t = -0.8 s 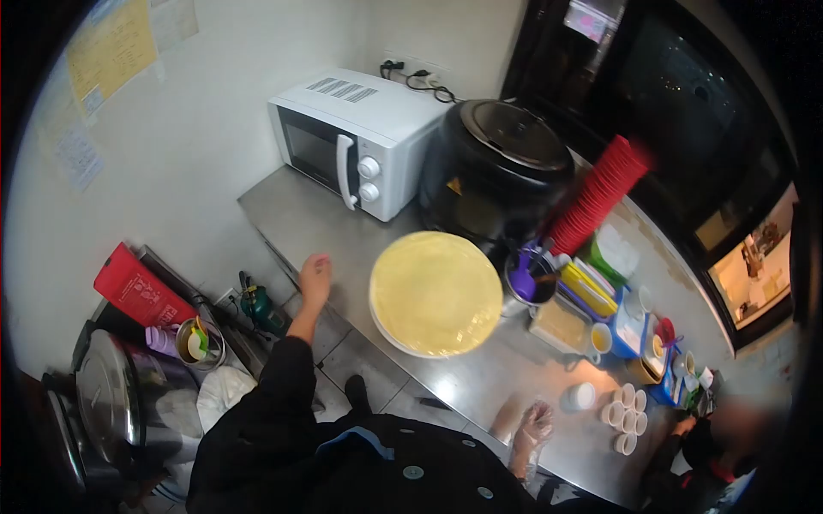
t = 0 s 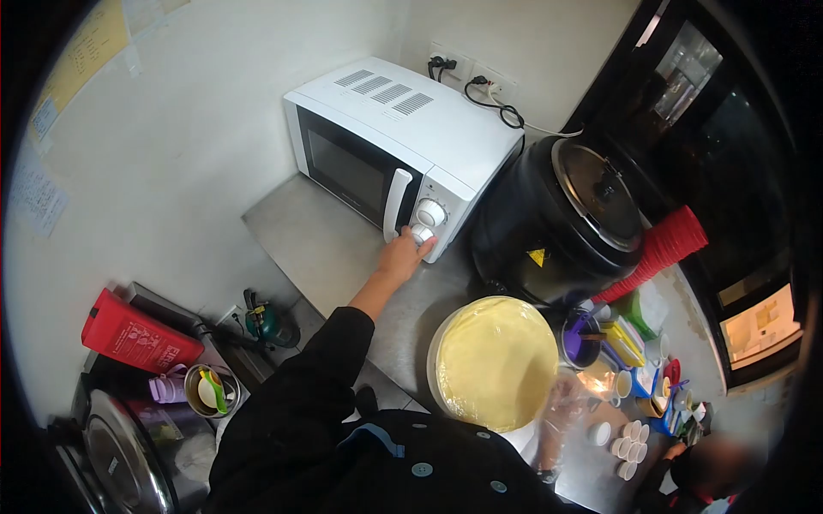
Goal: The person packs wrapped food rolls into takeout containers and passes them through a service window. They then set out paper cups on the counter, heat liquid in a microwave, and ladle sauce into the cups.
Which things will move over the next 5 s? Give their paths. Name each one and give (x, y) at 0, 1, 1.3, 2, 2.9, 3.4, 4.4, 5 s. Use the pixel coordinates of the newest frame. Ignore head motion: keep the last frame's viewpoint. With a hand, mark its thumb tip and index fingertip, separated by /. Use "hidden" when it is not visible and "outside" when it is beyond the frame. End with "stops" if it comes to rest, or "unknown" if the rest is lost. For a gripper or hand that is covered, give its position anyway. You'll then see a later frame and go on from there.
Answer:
white microwave door: (355, 172) (272, 179) (266, 181) (352, 179) (446, 217) stops
red sauce bowl: hidden (364, 142) (371, 147) (474, 327) (619, 473) (609, 472) (613, 478) (608, 480)
metal spoon: hidden hidden hidden hidden hidden hidden (682, 462) (627, 486)
left hand: (434, 240)/(404, 230) (271, 261)/(249, 246) (265, 264)/(247, 247) (358, 250)/(349, 237) (593, 443)/(600, 431) (605, 459)/(602, 456) (605, 470)/(600, 470) (599, 474)/(594, 472)
right hand: (556, 387)/(560, 379) (349, 161)/(371, 153) (354, 148)/(371, 143) (463, 349)/(504, 285) (602, 481)/(629, 468) (653, 488)/(653, 485) (689, 469)/(686, 465) (632, 491)/(631, 489)

